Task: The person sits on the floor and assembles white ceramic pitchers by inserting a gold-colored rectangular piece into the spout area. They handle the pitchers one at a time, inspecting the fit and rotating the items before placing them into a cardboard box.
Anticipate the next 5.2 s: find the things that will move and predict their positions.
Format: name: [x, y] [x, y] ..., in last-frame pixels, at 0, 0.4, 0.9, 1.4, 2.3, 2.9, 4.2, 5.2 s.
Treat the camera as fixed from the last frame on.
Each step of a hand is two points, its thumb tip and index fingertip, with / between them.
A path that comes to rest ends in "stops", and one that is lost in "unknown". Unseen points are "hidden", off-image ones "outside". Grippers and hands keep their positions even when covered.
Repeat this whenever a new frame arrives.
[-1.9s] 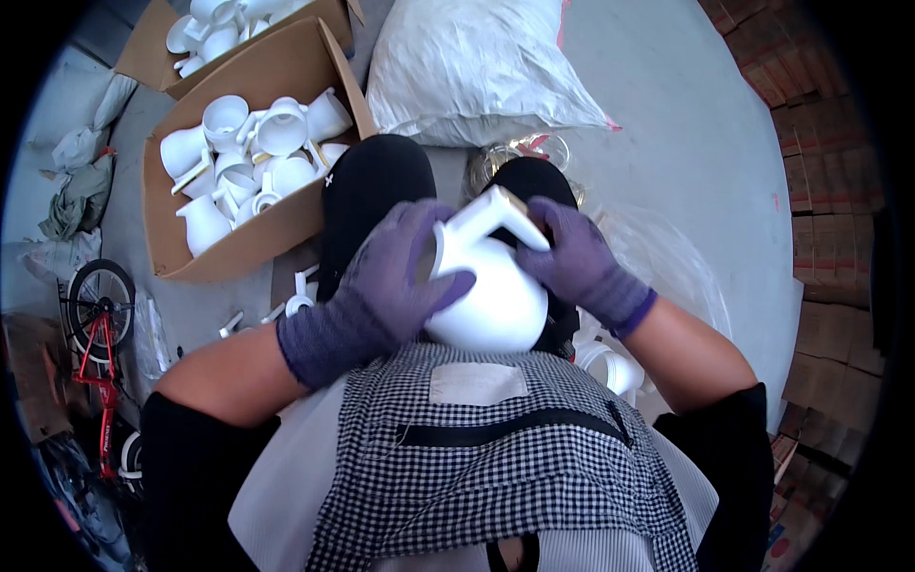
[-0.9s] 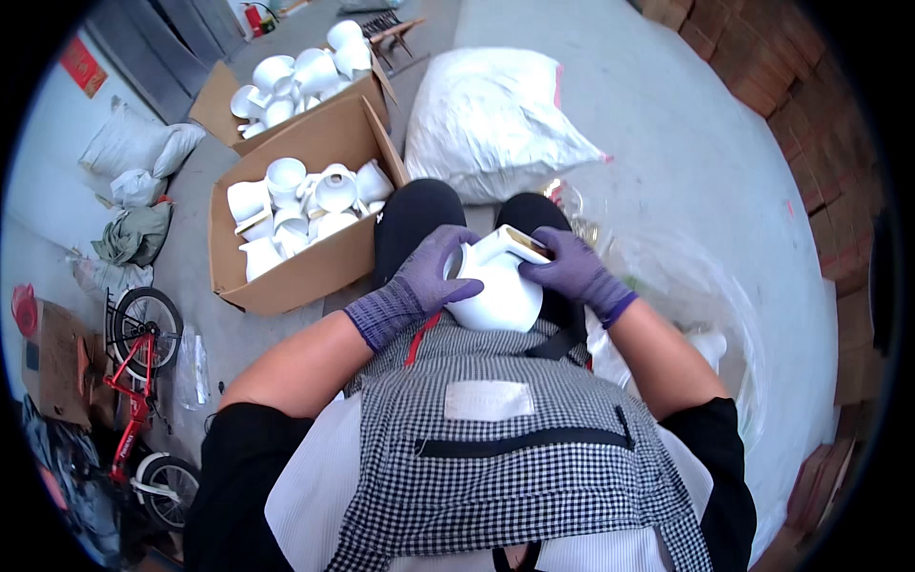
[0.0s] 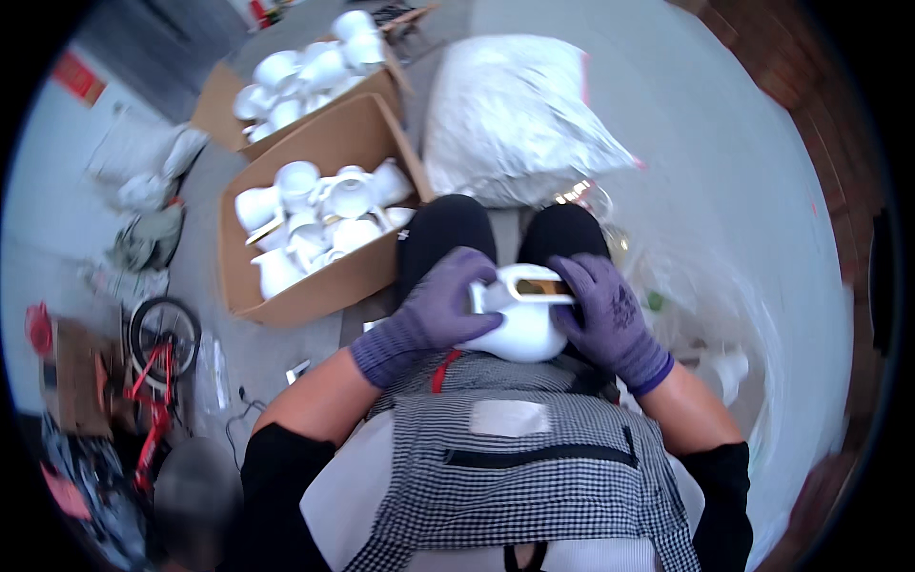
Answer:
white pitcher with gold handle insert: [518, 317] [498, 269] [355, 230] stops
white pitcher with gold handle insert: [399, 217] [399, 217] [399, 217] [427, 222] [491, 234] [531, 332] [528, 332] [539, 332]
left hand: [494, 325]/[493, 277] [427, 261]/[424, 238] [277, 230]/[259, 215] [429, 227]/[425, 219] [442, 262]/[428, 227] [503, 344]/[528, 268] [510, 315]/[506, 267] [516, 356]/[529, 289]
right hand: [561, 309]/[558, 263] [582, 258]/[587, 204] [582, 269]/[586, 232] [577, 272]/[582, 235] [548, 248]/[553, 232] [580, 342]/[586, 338] [552, 306]/[563, 289] [586, 348]/[584, 326]

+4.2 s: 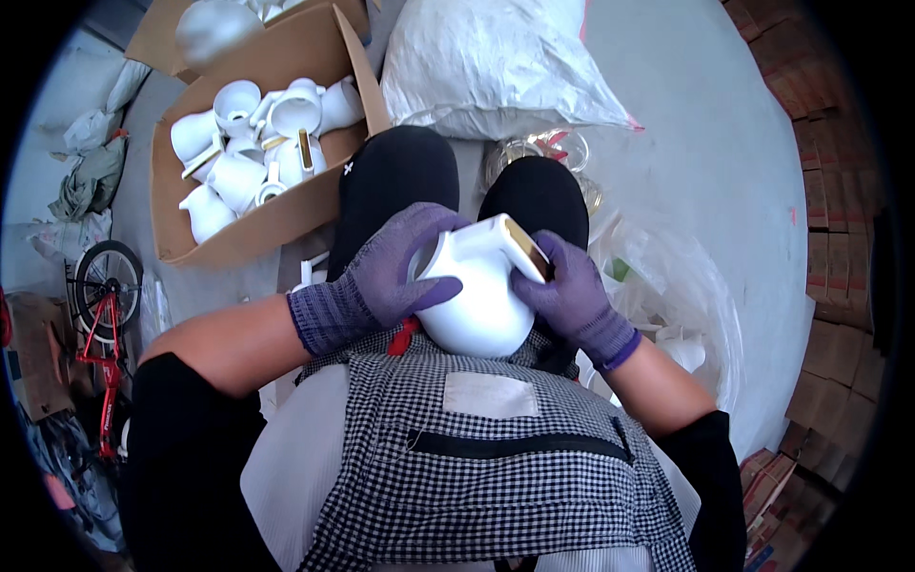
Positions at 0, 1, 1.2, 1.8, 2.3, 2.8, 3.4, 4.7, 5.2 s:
white pitcher with gold handle insert: [479, 293] [493, 299] [505, 301] [480, 283] [480, 287] [479, 262] [485, 304] [501, 278] [486, 282]
left hand: [459, 291]/[461, 227] [463, 337]/[486, 261] [472, 339]/[505, 281] [456, 323]/[485, 266] [458, 319]/[479, 255] [457, 266]/[471, 200] [468, 307]/[491, 237] [462, 345]/[495, 309] [440, 298]/[448, 245]
right hand: [511, 277]/[525, 257] [545, 334]/[544, 302] [547, 339]/[545, 300] [517, 308]/[516, 266] [517, 297]/[517, 244] [522, 252]/[524, 210] [546, 320]/[539, 321] [551, 355]/[546, 291] [628, 300]/[582, 241]

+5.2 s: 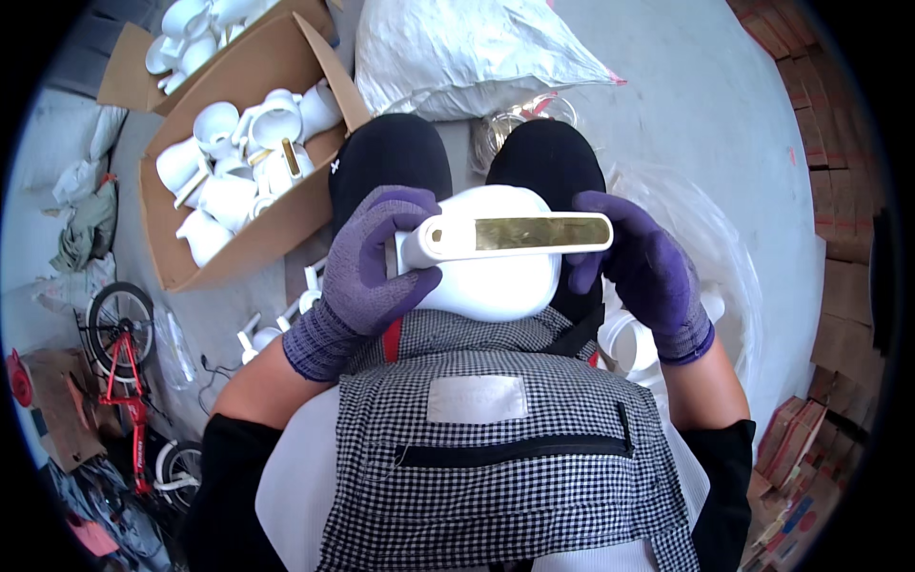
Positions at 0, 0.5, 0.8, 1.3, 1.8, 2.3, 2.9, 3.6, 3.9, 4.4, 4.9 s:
white pitcher with gold handle insert: [486, 260] [469, 269] [471, 267] [472, 227] [474, 219] [477, 217] [502, 223] [511, 222] [517, 222] [242, 161] [215, 215]
left hand: [437, 284]/[438, 228] [414, 287]/[422, 227] [410, 292]/[423, 235] [444, 221]/[436, 186] [443, 217]/[435, 188] [448, 216]/[440, 186] [474, 217]/[458, 183] [479, 220]/[464, 186] [478, 214]/[464, 180] [203, 188]/[216, 182] [222, 204]/[198, 195]
right hand: [635, 258]/[578, 203] [580, 296]/[540, 226] [560, 310]/[528, 234] [501, 197]/[513, 134] [516, 186]/[507, 152] [522, 180]/[506, 153] [553, 157]/[526, 145] [560, 148]/[522, 144] [568, 150]/[527, 144] [596, 135]/[550, 128] [584, 141]/[541, 135]

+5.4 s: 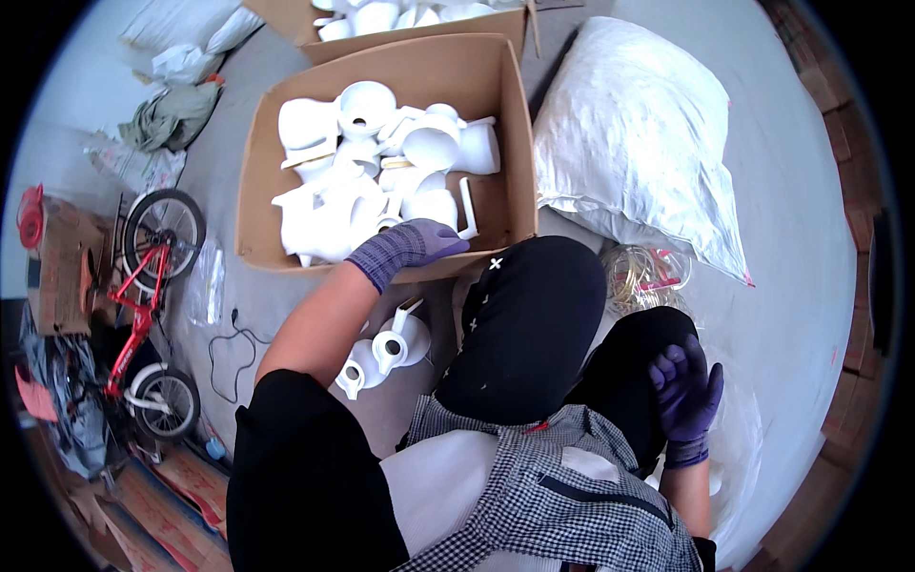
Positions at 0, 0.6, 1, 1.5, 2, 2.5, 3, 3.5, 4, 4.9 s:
white pitcher with gold handle insert: [478, 147] [476, 155] [468, 163] [524, 389] [607, 440] [601, 469] [598, 427] [613, 477] [613, 437] [608, 472]
left hand: [463, 251]/[460, 241] [476, 189]/[476, 183] [435, 149]/[434, 149] [549, 400]/[580, 342] [568, 452]/[636, 370] [569, 478]/[628, 418] [590, 432]/[591, 371] [578, 484]/[643, 434] [595, 453]/[610, 392] [550, 505]/[607, 496]
right hand: [712, 368]/[687, 340] [726, 394]/[698, 366] [724, 386]/[696, 354] [622, 433]/[674, 369] [657, 452]/[659, 432] [632, 483]/[630, 465] [625, 386]/[642, 367] [633, 499]/[636, 481] [630, 413]/[649, 388] [610, 504]/[635, 479]

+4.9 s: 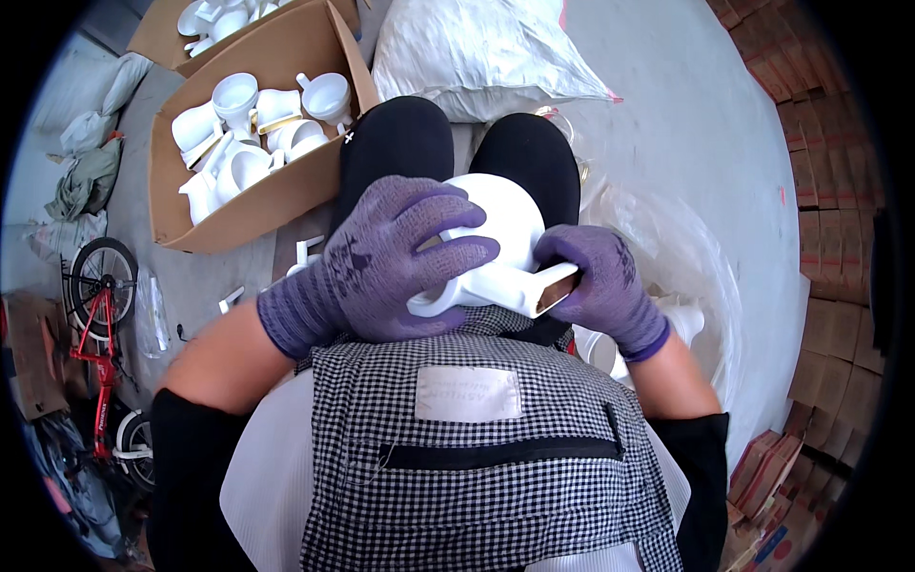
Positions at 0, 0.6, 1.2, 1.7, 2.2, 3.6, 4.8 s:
white pitcher with gold handle insert: [489, 240] [489, 214] [506, 185] [478, 207] [473, 197] [460, 148] [454, 180]
left hand: [449, 308]/[488, 248] [417, 248]/[424, 203] [443, 225]/[449, 170] [449, 226]/[451, 180] [456, 244]/[464, 193] [430, 226]/[450, 147] [415, 233]/[429, 179]
right hand: [533, 299]/[544, 258] [706, 187]/[594, 136] [515, 234]/[524, 139] [464, 224]/[463, 169] [482, 242]/[488, 195] [510, 206]/[515, 177] [483, 223]/[485, 184]

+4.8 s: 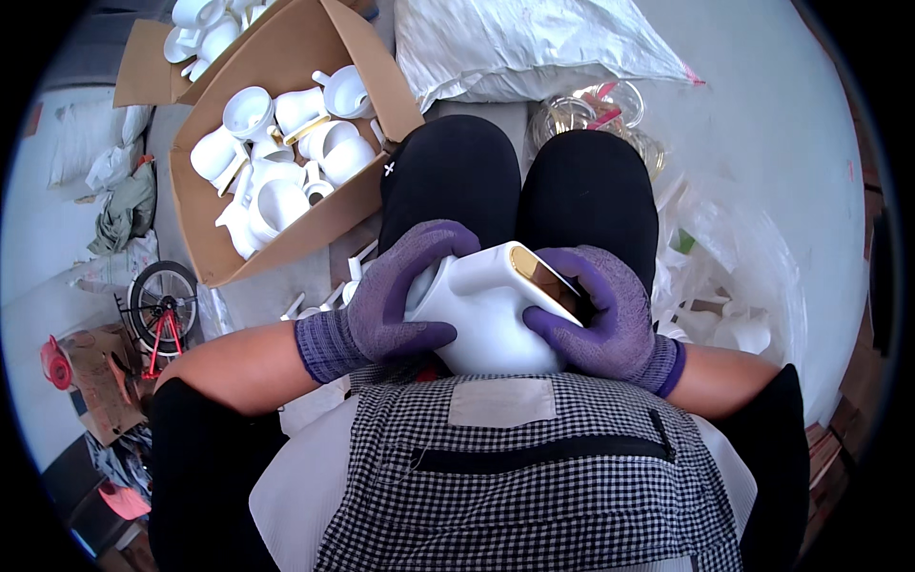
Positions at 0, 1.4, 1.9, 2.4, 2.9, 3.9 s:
white pitcher with gold handle insert: [489, 315] [510, 308] [519, 318] [554, 449] [451, 514] [451, 514]
left hand: [454, 339]/[470, 249] [459, 328]/[481, 242] [441, 305]/[462, 212] [527, 259]/[531, 163] [513, 375]/[515, 341] [461, 451]/[466, 401]
right hand: [531, 318]/[537, 260] [568, 303]/[554, 228] [736, 198]/[637, 138] [820, 263]/[697, 126] [725, 517]/[551, 279] [619, 553]/[506, 428]

